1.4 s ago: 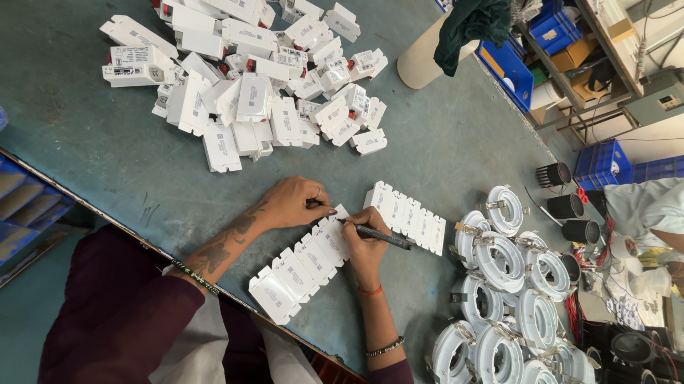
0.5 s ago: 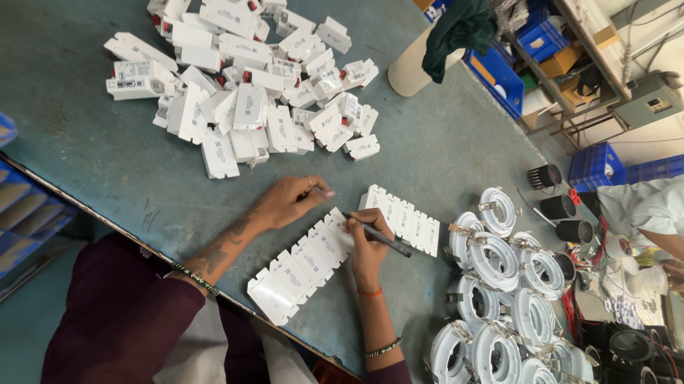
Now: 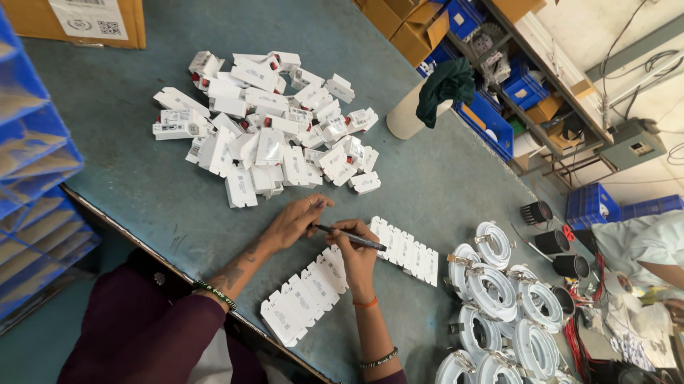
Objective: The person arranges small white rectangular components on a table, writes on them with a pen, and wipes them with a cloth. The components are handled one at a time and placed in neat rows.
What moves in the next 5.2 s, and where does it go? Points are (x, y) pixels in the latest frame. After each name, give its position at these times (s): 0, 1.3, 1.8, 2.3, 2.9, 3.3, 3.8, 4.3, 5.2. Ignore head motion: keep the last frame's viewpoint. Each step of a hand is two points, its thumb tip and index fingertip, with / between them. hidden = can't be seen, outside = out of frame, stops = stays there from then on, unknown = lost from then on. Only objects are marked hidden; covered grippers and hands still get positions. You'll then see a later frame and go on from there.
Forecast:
black pen: (351, 237) (415, 246) (423, 323) (415, 323) (414, 333) stops
row of white rectangular components: (309, 294) (309, 294) (309, 294) (309, 294) (312, 290) (316, 294) (359, 287) (410, 248) (410, 249)
left hand: (322, 202)/(331, 207) (310, 186)/(327, 191) (322, 191)/(332, 204) (266, 218)/(274, 220) (280, 359)/(265, 316) (288, 321)/(269, 277) (337, 335)/(324, 264) (396, 264)/(388, 235) (359, 261)/(353, 217)
right hand: (337, 230)/(334, 227) (388, 237)/(393, 236) (413, 318)/(414, 326) (404, 320)/(419, 322) (352, 266)/(361, 252) (364, 300)/(369, 287) (407, 290)/(411, 282) (448, 266)/(454, 260) (462, 276)/(471, 265)

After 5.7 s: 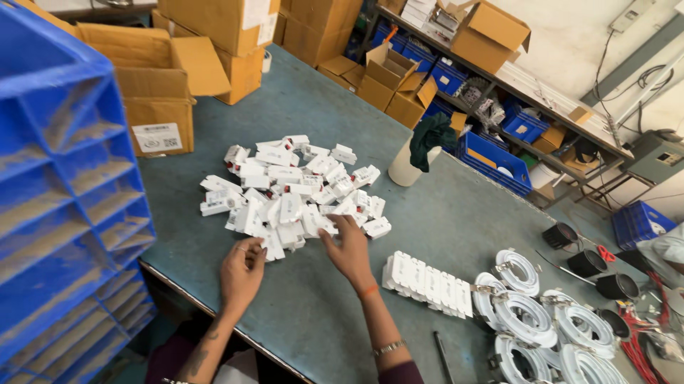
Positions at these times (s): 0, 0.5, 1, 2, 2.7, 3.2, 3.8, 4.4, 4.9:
white rectangular component: (290, 208) (291, 208) (298, 291) (279, 314) (295, 306) (305, 313) (304, 310) (295, 306) (292, 306)
white rectangular component: (312, 220) (312, 220) (312, 220) (314, 222) (312, 296) (316, 304) (316, 302) (310, 298) (310, 298)
white rectangular component: (347, 210) (347, 210) (347, 210) (347, 210) (347, 210) (352, 205) (332, 287) stops
left hand: (266, 246)/(262, 239) (259, 245)/(260, 240) (259, 248)/(259, 244) (283, 338)/(274, 308) (304, 330)/(292, 273) (318, 324)/(317, 288) (319, 317)/(313, 268) (308, 289)/(302, 264) (235, 253)/(267, 251)
right hand: (321, 231)/(329, 215) (281, 218)/(300, 196) (315, 285)/(305, 271) (301, 229)/(319, 214) (313, 305)/(316, 288) (353, 223)/(340, 199) (328, 293)/(335, 280) (345, 271)/(344, 259) (319, 239)/(325, 223)

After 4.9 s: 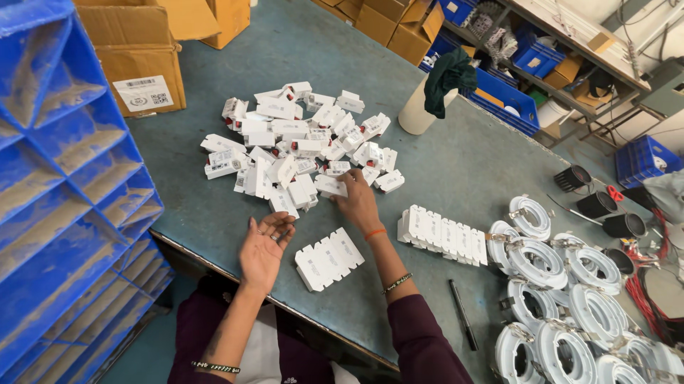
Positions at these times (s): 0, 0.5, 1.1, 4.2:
white rectangular component: (330, 186) (378, 217) (379, 236) (349, 250)
left hand: (250, 219)/(283, 214) (265, 222)/(287, 218) (275, 227)/(294, 224) (203, 232)/(200, 222)
right hand: (333, 197)/(339, 180) (394, 221)/(378, 225) (380, 239)/(380, 222) (430, 138)/(433, 127)

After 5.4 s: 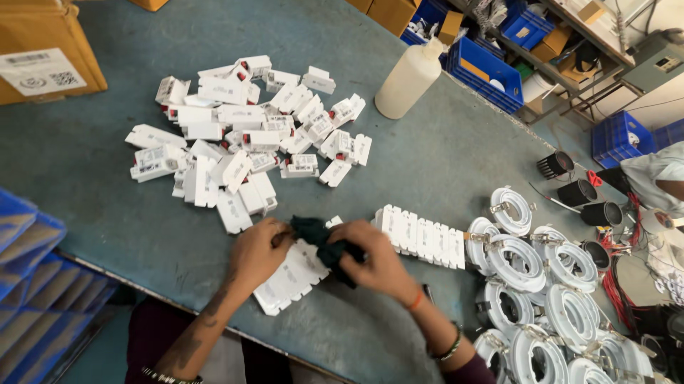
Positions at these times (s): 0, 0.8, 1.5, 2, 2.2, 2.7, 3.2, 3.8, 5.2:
dark green cloth: (329, 247) (311, 252) (338, 251) (352, 240) (348, 243) (345, 238) (298, 259) (247, 293) (290, 341)
white rectangular component: (274, 293) (274, 293) (274, 293) (274, 293) (274, 293) (263, 300) (257, 314) stops
white rectangular component: (286, 282) (286, 282) (286, 282) (286, 282) (286, 282) (278, 289) (273, 302) stops
white rectangular component: (336, 226) (336, 226) (336, 226) (336, 236) (334, 246) (332, 241) (331, 250) stops
left hand: (292, 238)/(288, 234) (291, 242)/(291, 238) (297, 241)/(295, 239) (333, 222)/(339, 206) (331, 226)/(334, 209) (256, 263)/(254, 238) (305, 351)/(296, 311) (312, 350)/(300, 311) (317, 263)/(333, 250)
right hand: (345, 256)/(330, 238) (334, 288)/(314, 265) (358, 279)/(338, 254) (361, 266)/(353, 233) (359, 271)/(348, 240) (359, 258)/(345, 231) (327, 291)/(301, 264) (285, 295)/(256, 289) (310, 361)/(283, 345)

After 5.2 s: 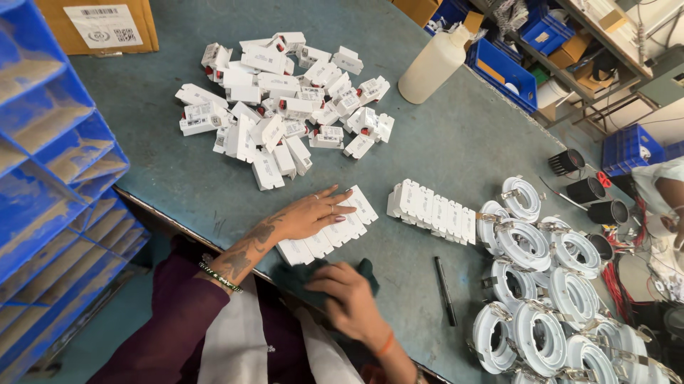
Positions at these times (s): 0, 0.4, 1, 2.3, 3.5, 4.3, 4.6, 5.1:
dark green cloth: (318, 281) (353, 238) (404, 228) (310, 237) (337, 214) (321, 236) (291, 276) (300, 241)
left hand: (343, 220)/(357, 210) (323, 217)/(355, 206) (334, 209)/(356, 192) (300, 260)/(276, 201) (294, 273)/(263, 201) (292, 273)/(265, 203) (280, 268)/(261, 205) (291, 273)/(260, 204)
right hand: (337, 298)/(315, 281) (341, 255)/(329, 235) (422, 248)/(412, 222) (312, 262)/(301, 234) (332, 235)/(325, 209) (318, 263)/(311, 234) (296, 298)/(280, 274) (304, 267)/(283, 238)

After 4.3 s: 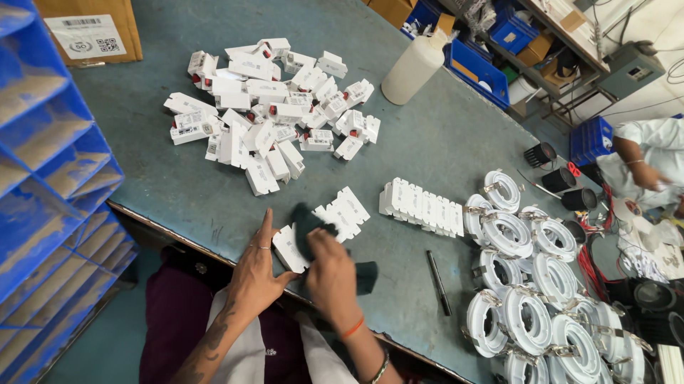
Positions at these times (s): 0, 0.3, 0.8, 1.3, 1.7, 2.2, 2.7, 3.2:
dark green cloth: (321, 237) (296, 277) (303, 243) (419, 243) (453, 149) (410, 139) stops
white rectangular component: (290, 251) (291, 248) (292, 250) (292, 252) (293, 252) (296, 253) (299, 255) (305, 254)
left hand: (293, 275)/(264, 208) (282, 271)/(261, 210) (293, 275)/(260, 209) (297, 272)/(263, 209) (299, 274)/(270, 208) (305, 278)/(281, 211) (322, 272)/(297, 220) (333, 254)/(305, 197)
right hand: (320, 263)/(312, 236) (302, 298)/(285, 276) (307, 268)/(286, 240) (437, 251)/(417, 229) (471, 150)/(467, 126) (380, 187)/(374, 174) (351, 197)/(339, 191) (363, 195)/(352, 184)

